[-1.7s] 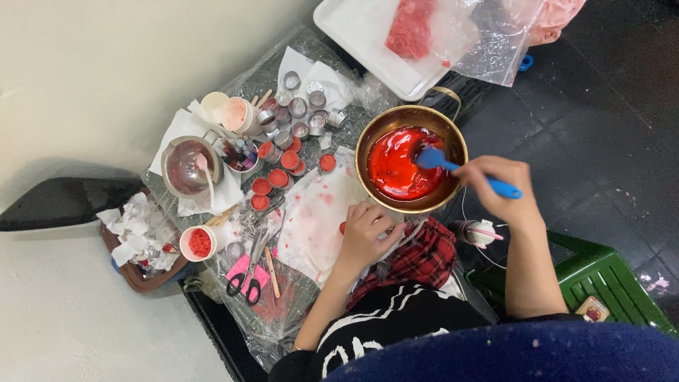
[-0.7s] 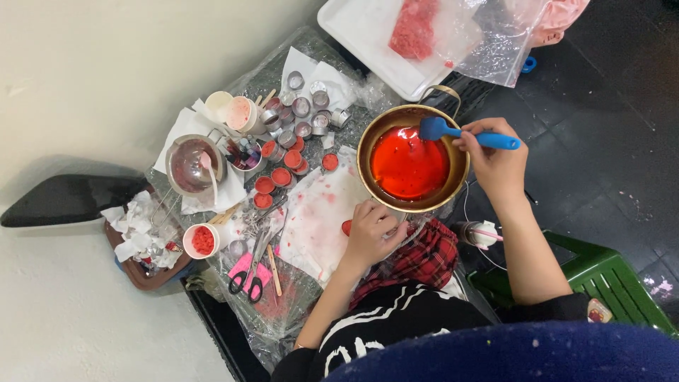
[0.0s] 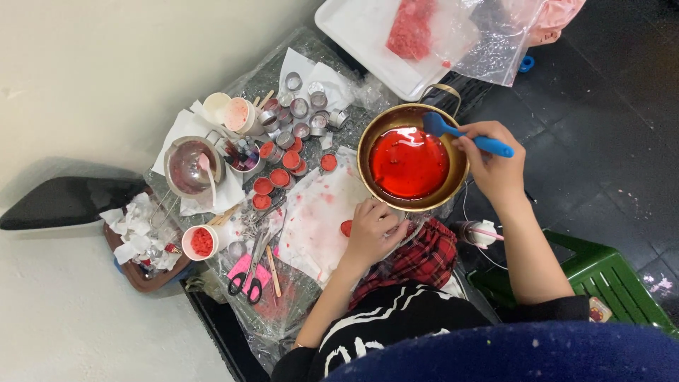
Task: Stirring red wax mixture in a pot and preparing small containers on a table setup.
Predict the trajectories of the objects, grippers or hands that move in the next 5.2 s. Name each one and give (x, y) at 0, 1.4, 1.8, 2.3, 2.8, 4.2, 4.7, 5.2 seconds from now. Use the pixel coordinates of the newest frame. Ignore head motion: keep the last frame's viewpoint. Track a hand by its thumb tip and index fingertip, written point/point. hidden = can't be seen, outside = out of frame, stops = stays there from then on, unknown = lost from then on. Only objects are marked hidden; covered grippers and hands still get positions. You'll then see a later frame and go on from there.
blue silicone spatula: (463, 135) (442, 116) (425, 135) (459, 175) (446, 180) (451, 180) (474, 184) (460, 166)
right hand: (462, 138)/(467, 132) (445, 115)/(447, 110) (426, 143)/(426, 136) (456, 178)/(456, 178) (448, 184)/(443, 184) (455, 176)/(456, 185) (488, 163)/(483, 186) (460, 164)/(456, 167)

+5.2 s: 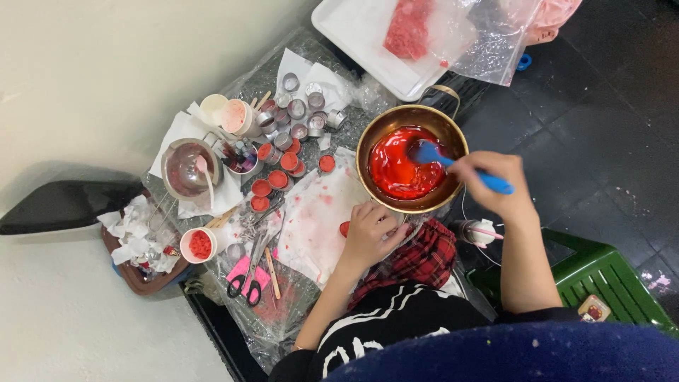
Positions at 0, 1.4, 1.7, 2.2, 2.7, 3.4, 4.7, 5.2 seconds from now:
blue silicone spatula: (458, 167) (475, 178) (466, 187) (467, 164) (452, 185) (468, 175) (465, 140) (444, 125)
left hand: (406, 227)/(393, 230) (408, 227)/(393, 231) (407, 227)/(393, 230) (409, 227)/(394, 231) (407, 228)/(392, 232) (407, 228)/(393, 232) (420, 234)/(412, 230) (415, 233)/(410, 231)
right hand: (459, 164)/(455, 168) (491, 154)/(480, 179) (478, 162)/(469, 187) (474, 155)/(465, 168) (457, 174)/(449, 185) (481, 160)/(472, 179) (471, 134)/(479, 135) (448, 122)/(453, 121)

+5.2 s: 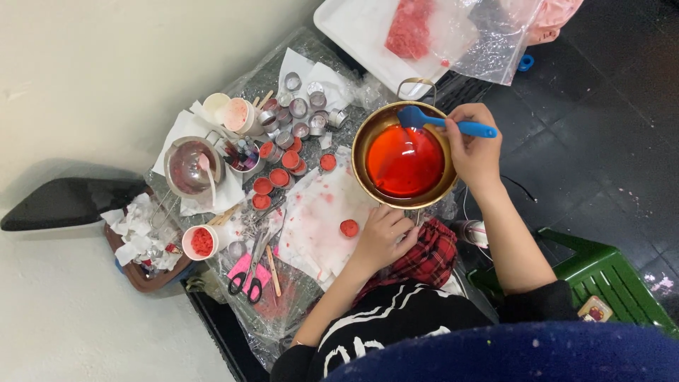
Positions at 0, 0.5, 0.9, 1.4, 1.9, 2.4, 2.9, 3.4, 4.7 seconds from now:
blue silicone spatula: (443, 123) (443, 132) (441, 143) (422, 156) (417, 163) (423, 132) (408, 133) (402, 142) (404, 137)
left hand: (416, 231)/(410, 230) (415, 231)/(408, 230) (415, 231)/(408, 231) (411, 230)/(403, 230) (378, 221)/(372, 219) (374, 213)/(368, 216) (372, 216)/(363, 220) stops
right hand: (448, 120)/(453, 119) (443, 131)/(451, 128) (437, 150)/(446, 146) (423, 166)/(428, 157) (424, 169)/(425, 166) (429, 127)/(424, 126) (413, 128)/(407, 129) (403, 139)/(398, 138) (413, 127)/(407, 134)

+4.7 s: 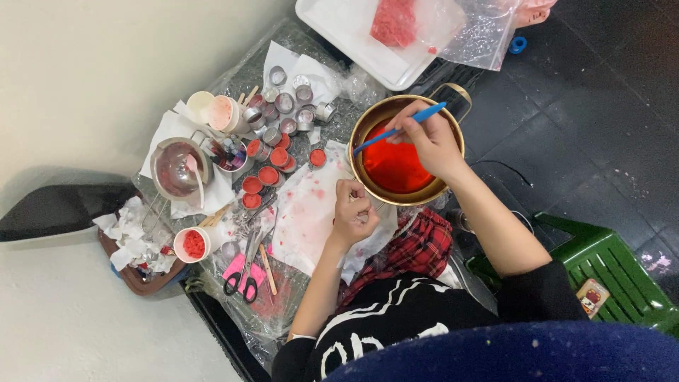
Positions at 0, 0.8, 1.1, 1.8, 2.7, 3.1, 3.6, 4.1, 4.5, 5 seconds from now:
blue silicone spatula: (398, 128) (401, 143) (406, 157) (441, 157) (454, 167) (456, 167) (462, 172) (443, 171) (442, 174) (438, 161)
left hand: (372, 212)/(363, 214) (374, 213)/(365, 215) (375, 212)/(366, 214) (382, 215)/(371, 219) (388, 216)/(381, 215) (390, 217)/(383, 215) (394, 222)/(393, 215) (404, 219)/(400, 213) (404, 219)/(400, 207) (398, 217)/(395, 206)
right hand: (407, 118)/(401, 125) (407, 135)/(401, 141) (411, 148)/(409, 156) (449, 162)/(444, 164) (458, 165)/(451, 170) (460, 164)/(453, 171) (473, 166)/(468, 183) (451, 172)/(444, 178) (444, 180)/(439, 181) (446, 178)/(455, 169)

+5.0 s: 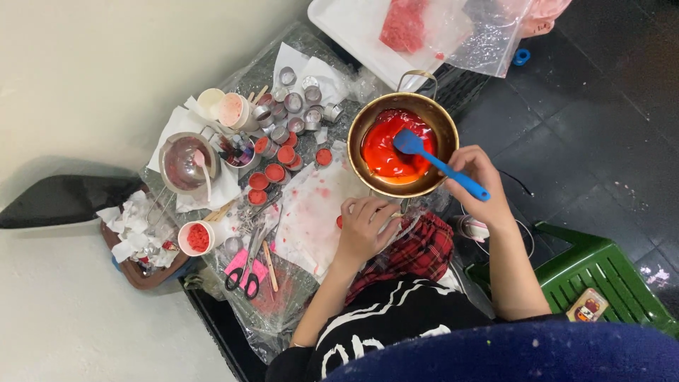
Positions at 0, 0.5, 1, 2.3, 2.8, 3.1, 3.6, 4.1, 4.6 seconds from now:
blue silicone spatula: (438, 163) (436, 176) (437, 168) (419, 178) stops
red wax tealight tin: (341, 222) (341, 222) (340, 217) (271, 206) stops
thin metal pick: hidden hidden hidden (275, 222) (270, 225) (268, 227) (341, 219) (433, 111) (412, 96)
left hand: (398, 218)/(395, 208) (355, 209)/(349, 194) (352, 224)/(343, 204) (278, 237)/(272, 239) (273, 240)/(267, 242) (273, 242)/(265, 242) (346, 232)/(339, 225) (398, 222)/(394, 211) (397, 223)/(396, 217)
right hand: (446, 180)/(455, 171) (449, 208)/(459, 189) (460, 191)/(466, 184) (305, 232)/(302, 225) (329, 230)/(318, 209) (331, 248)/(320, 218) (353, 215)/(340, 212) (442, 114)/(447, 106) (420, 99)/(423, 95)

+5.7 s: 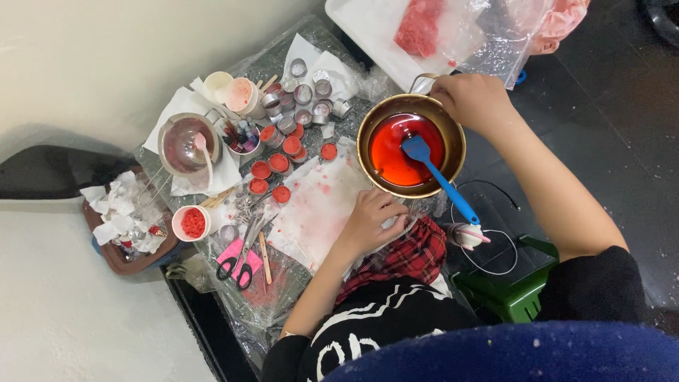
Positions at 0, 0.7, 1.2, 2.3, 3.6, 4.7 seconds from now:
thin metal pick: (426, 97) (423, 94) (424, 97) (439, 106) (401, 97) (481, 152)
right hand: (436, 96)/(439, 93) (433, 89)/(432, 88) (434, 92)/(435, 92) (435, 106)/(439, 103) (409, 91)/(410, 89) (489, 157)/(489, 150)

